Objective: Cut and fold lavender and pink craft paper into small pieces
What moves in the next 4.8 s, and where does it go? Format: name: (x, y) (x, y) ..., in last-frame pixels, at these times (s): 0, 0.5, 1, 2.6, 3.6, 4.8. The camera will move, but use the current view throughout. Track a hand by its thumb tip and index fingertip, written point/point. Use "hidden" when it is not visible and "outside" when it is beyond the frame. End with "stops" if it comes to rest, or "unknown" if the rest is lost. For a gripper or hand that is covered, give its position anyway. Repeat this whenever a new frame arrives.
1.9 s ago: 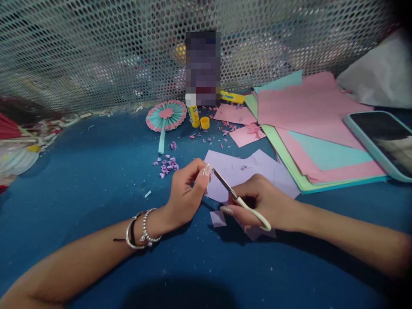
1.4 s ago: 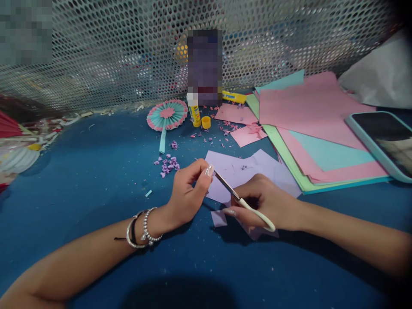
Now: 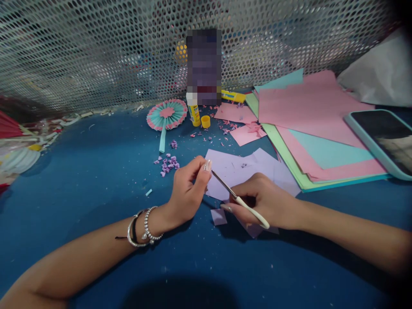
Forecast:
white-handled scissors: (238, 199) (236, 198) (233, 196) (236, 194) (263, 163) (221, 157)
small folded lavender paper piece: (209, 165) (209, 164) (208, 161) (212, 164) (203, 167) (224, 191)
left hand: (210, 165)/(208, 183) (210, 165)/(208, 181) (208, 163)/(206, 179) (212, 163)/(212, 182) (200, 163)/(205, 182) (224, 186)/(221, 199)
right hand: (226, 210)/(245, 217) (224, 209)/(243, 217) (223, 203)/(241, 214) (227, 202)/(238, 214) (242, 174)/(232, 152) (222, 208)/(229, 227)

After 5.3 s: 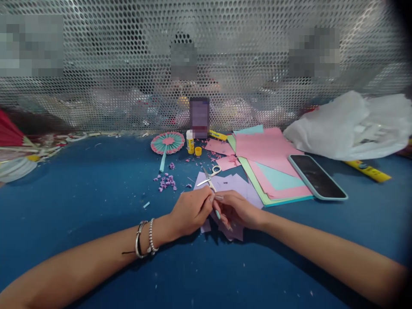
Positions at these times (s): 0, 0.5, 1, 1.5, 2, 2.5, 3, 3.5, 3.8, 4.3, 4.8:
left hand: (212, 198)/(212, 207) (211, 201)/(210, 207) (210, 206)/(209, 208) (212, 205)/(210, 208) (212, 206)/(210, 210) (211, 206)/(209, 209) (212, 206)/(210, 209) (211, 204)/(210, 208) (210, 204)/(210, 205) (211, 204)/(210, 207) (208, 200)/(208, 206)

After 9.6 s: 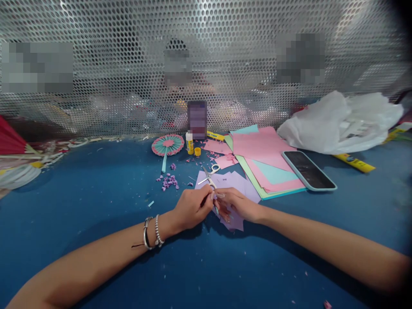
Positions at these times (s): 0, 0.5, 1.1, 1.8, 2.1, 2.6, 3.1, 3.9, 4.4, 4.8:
small folded lavender paper piece: (214, 195) (214, 193) (218, 200) (213, 190) (212, 181) (212, 183) (214, 185) stops
left hand: (212, 196)/(212, 202) (212, 192)/(212, 195) (217, 199)/(213, 208) (212, 190)/(213, 196) (209, 182)/(210, 191) (210, 184)/(213, 194) (216, 191)/(220, 184) (214, 186)/(220, 191) (217, 190)/(222, 185) (215, 187)/(220, 189)
right hand: (218, 199)/(219, 210) (218, 195)/(222, 207) (216, 200)/(222, 212) (218, 190)/(221, 203) (220, 192)/(218, 183) (219, 190)/(216, 188) (219, 186)/(218, 186) (218, 189)/(220, 184) (220, 185)/(220, 183) (222, 184)/(221, 183)

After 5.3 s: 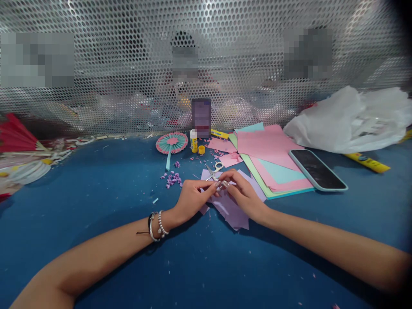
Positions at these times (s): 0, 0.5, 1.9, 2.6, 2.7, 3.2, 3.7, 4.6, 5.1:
left hand: (218, 184)/(221, 193) (218, 181)/(221, 183) (216, 183)/(220, 181) (216, 183)/(220, 181) (217, 183)/(221, 182) (216, 183)/(220, 181) (216, 184)/(221, 182) (216, 183)/(222, 180) (217, 183)/(222, 178)

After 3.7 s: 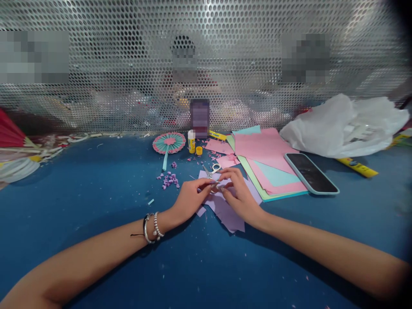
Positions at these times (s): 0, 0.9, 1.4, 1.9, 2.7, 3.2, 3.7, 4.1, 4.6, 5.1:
left hand: (213, 185)/(218, 184) (213, 185)/(219, 182) (214, 185)/(219, 180) (214, 189)/(221, 182) (215, 188)/(222, 180) (215, 187)/(223, 188) (215, 186)/(223, 189) (214, 185)/(222, 191) (214, 186)/(221, 189) (217, 191)/(221, 184)

